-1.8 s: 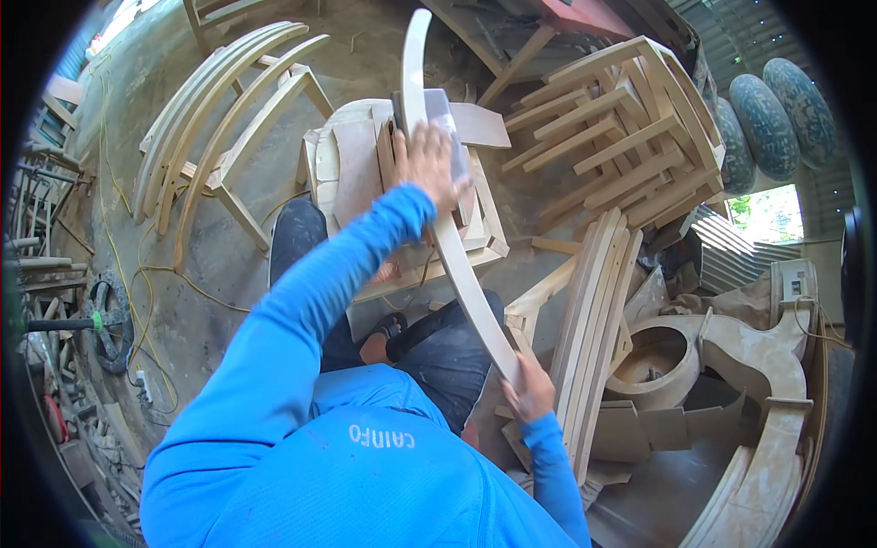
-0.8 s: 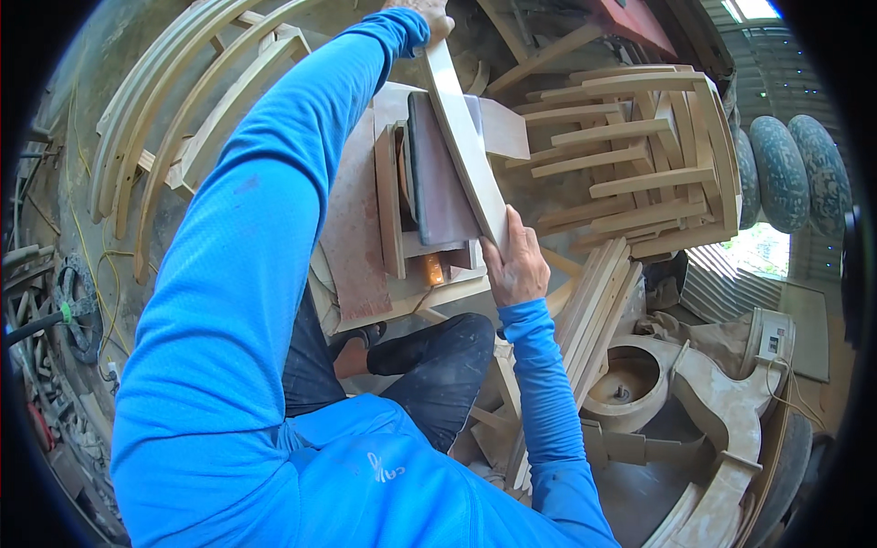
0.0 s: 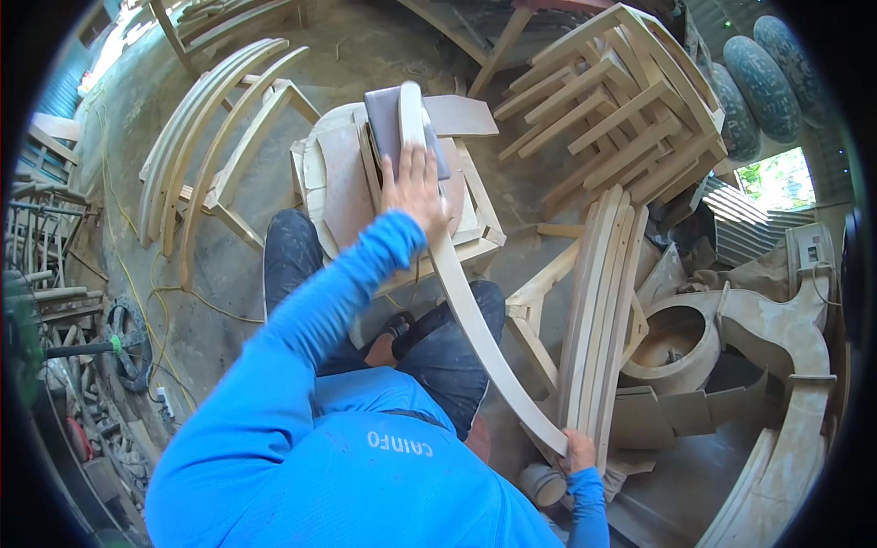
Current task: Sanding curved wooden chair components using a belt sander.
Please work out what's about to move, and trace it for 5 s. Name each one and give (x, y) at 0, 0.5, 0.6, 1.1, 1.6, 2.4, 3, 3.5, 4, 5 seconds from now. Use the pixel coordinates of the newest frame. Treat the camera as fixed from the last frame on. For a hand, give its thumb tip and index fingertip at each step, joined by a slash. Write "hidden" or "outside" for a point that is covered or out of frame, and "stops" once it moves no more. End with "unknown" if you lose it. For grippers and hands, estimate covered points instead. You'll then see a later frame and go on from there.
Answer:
curved wooden chair rail: (454, 281) (435, 198) (434, 175) (396, 106) (441, 262) (445, 162) (457, 182) (495, 233) (479, 208) (449, 104)
left hand: (441, 200)/(426, 149) (420, 115)/(407, 77) (415, 86)/(404, 53) (381, 31)/(371, 11) (429, 176)/(411, 134) (426, 98)/(420, 76) (418, 88)/(405, 64) (447, 124)/(428, 93) (431, 104)/(413, 81) (395, 67)/(400, 61)
right hand: (556, 450)/(561, 434) (558, 393)/(558, 376) (551, 367)/(551, 349) (502, 277)/(508, 257) (542, 430)/(546, 417) (488, 355)/(501, 346) (498, 387)/(516, 372) (521, 449)/(539, 446) (517, 435)/(537, 428) (497, 267)/(513, 210)

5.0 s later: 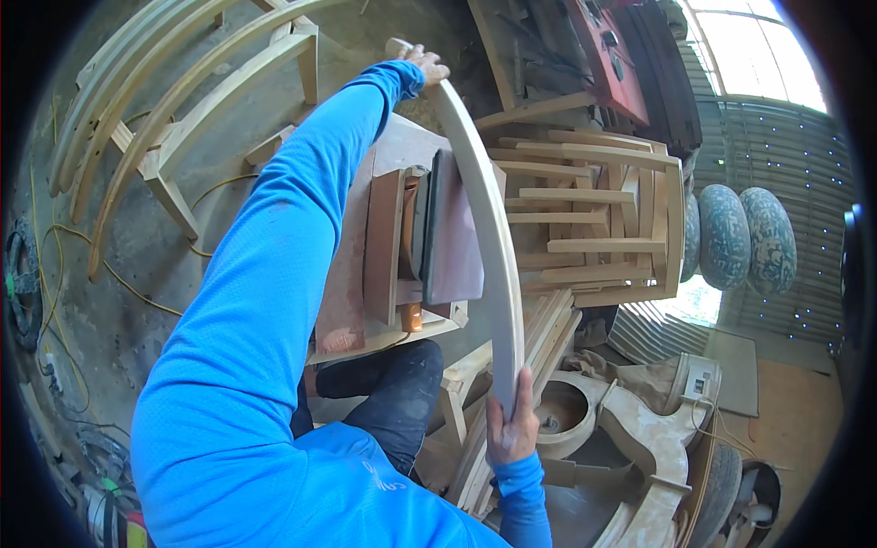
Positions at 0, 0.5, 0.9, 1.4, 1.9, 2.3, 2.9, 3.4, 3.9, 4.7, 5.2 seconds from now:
curved wooden chair rail: (482, 185) (437, 124) (470, 293) (463, 307) (451, 239) (442, 187) (439, 235) (445, 240) (461, 114) (456, 92) (435, 251)
left hand: (417, 75)/(425, 68) (442, 85)/(432, 57) (484, 324)/(486, 267) (482, 337)/(487, 282) (462, 320)/(469, 263) unknown
right hand: (489, 397)/(524, 359) (449, 273)/(483, 227) (438, 447)/(473, 432) (430, 451)/(467, 436) (411, 415)/(434, 398) (418, 383)/(442, 367) (415, 391)/(436, 376) (417, 397)/(438, 381) (434, 266)/(462, 242) (438, 288)/(463, 267) (395, 411)/(415, 396)

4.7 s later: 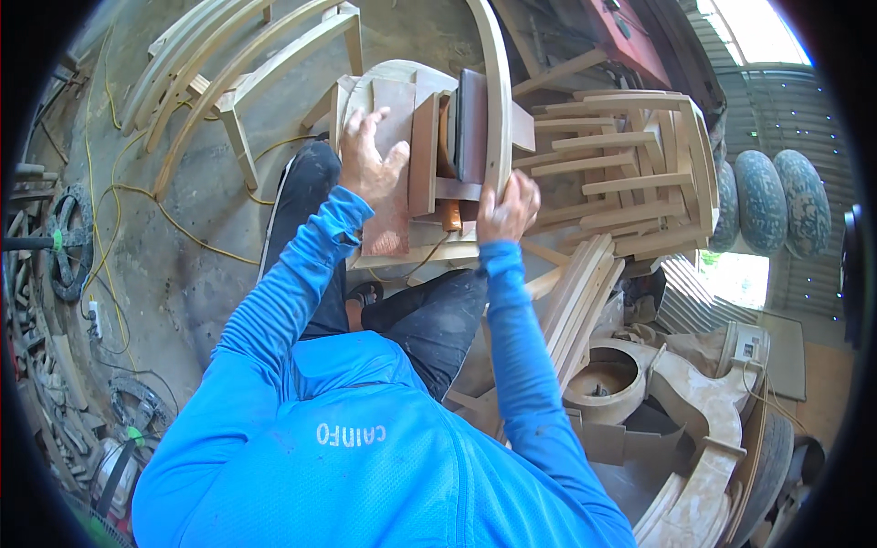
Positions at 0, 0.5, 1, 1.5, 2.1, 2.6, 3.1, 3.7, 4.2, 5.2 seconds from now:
curved wooden chair rail: (489, 34) (483, 152) (489, 72) (469, 36) (488, 61) (500, 194) (502, 286) (521, 187) (496, 104) outside
left hand: (402, 148)/(384, 110) (508, 170)/(510, 124) (498, 57)/(497, 34) (457, 31)/(461, 31) (492, 42)/(487, 21) (513, 207)/(515, 153) (529, 212)/(528, 157) (500, 78)/(489, 58) (470, 33)/(473, 26) (418, 36)/(397, 13)
right hand: (488, 190)/(509, 174) (442, 319)/(464, 303) (484, 201)/(503, 178) (493, 89)/(505, 77) (491, 165)/(513, 144) (468, 364)/(486, 342) (454, 457)/(470, 445) (510, 403)/(536, 381) (499, 266)/(519, 242) (488, 75)/(502, 66)

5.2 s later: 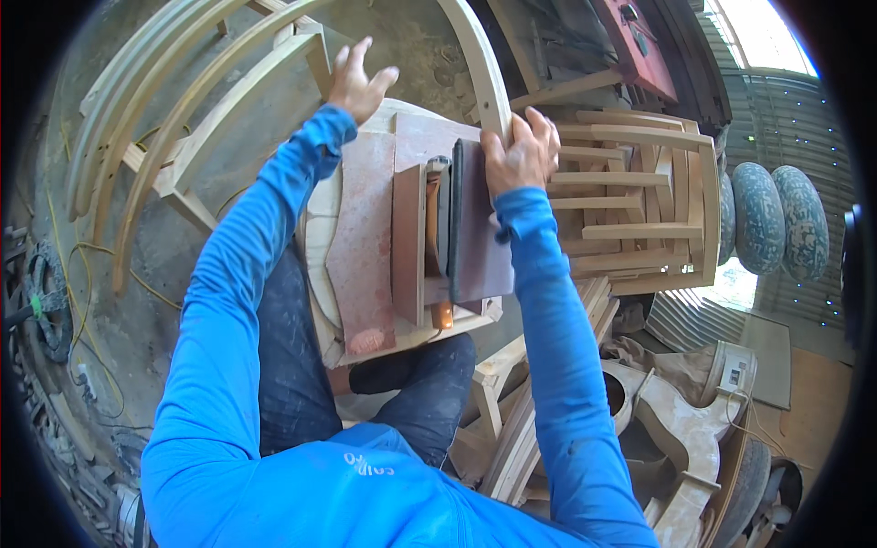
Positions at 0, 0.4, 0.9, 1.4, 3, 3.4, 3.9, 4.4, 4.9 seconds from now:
curved wooden chair rail: (459, 16) (494, 58) (502, 223) (515, 169) (468, 204) (440, 402) (473, 422) (473, 432) (427, 423)
left hand: (395, 71)/(367, 37) (478, 153)/(456, 79) (504, 266)/(534, 218) (522, 196)/(552, 147) (451, 136)/outside (311, 293)/(318, 254) (358, 302)/(348, 310) (363, 337)/(358, 313) (322, 340)/(313, 332)
right hand: (488, 136)/(507, 119) (487, 221)/(513, 202) (424, 365)/(449, 351) (448, 326)/(476, 313) (506, 354)/(538, 342) (537, 422)/(571, 425) (530, 455)/(548, 431) (545, 457)/(547, 434) (520, 448)/(540, 424)

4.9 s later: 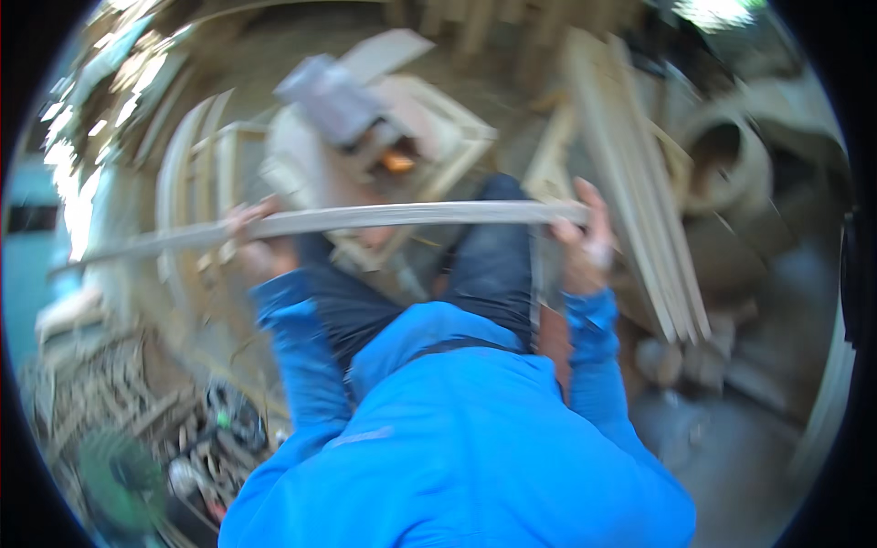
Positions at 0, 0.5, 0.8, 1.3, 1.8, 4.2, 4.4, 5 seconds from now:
curved wooden chair rail: (336, 218) (284, 211) (365, 227) (411, 230) (444, 227) (488, 184) (476, 191) (458, 162)
left hand: (244, 208)/(246, 210) (194, 212)/(191, 198) (157, 228)/(166, 211) (206, 197)/(200, 183) (269, 169)/(268, 165) (440, 113)/(453, 104) (440, 119)/(453, 103) (383, 79)/(381, 53)
right hand: (566, 223)/(588, 188) (666, 228)/(663, 213) (712, 262)/(709, 255) (690, 277)/(684, 278) (718, 307)/(713, 307) unknown

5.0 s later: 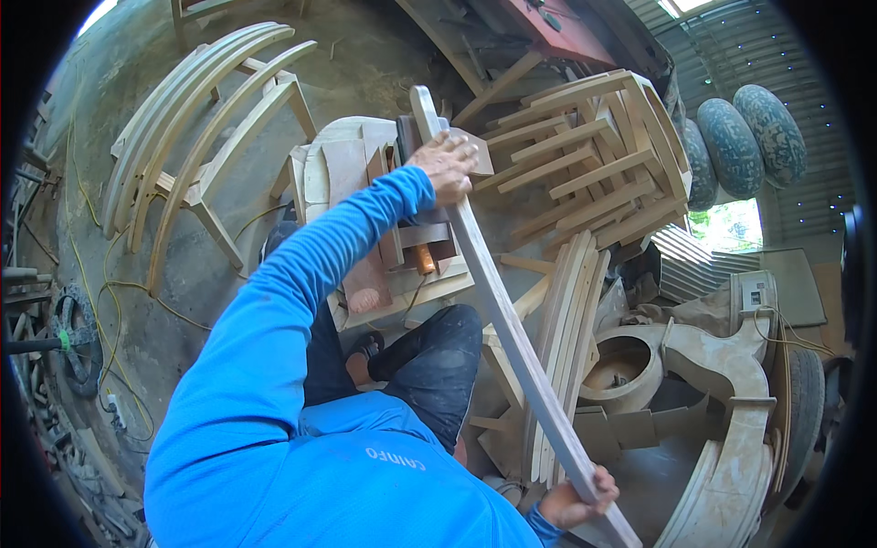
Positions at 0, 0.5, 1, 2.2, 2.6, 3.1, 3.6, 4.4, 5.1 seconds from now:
curved wooden chair rail: (502, 308) (499, 330) (539, 361) (485, 322) (487, 345) (454, 221) (441, 165) (482, 309) (462, 239)
left hand: (463, 182)/(475, 158) (462, 181)/(464, 157) (506, 260)/(508, 228) (452, 173)/(464, 147) (471, 230)/(481, 201) (450, 121)/(464, 98) (446, 51)/(449, 24) (476, 251)/(462, 195) (459, 184)/(447, 136)
right hand: (609, 497)/(604, 491) (574, 499)/(588, 481) outside (559, 513)/(575, 499) outside/(583, 542) (525, 486)/(540, 465) (477, 374)/(496, 353) (559, 512)/(572, 488) (531, 457)/(546, 435)

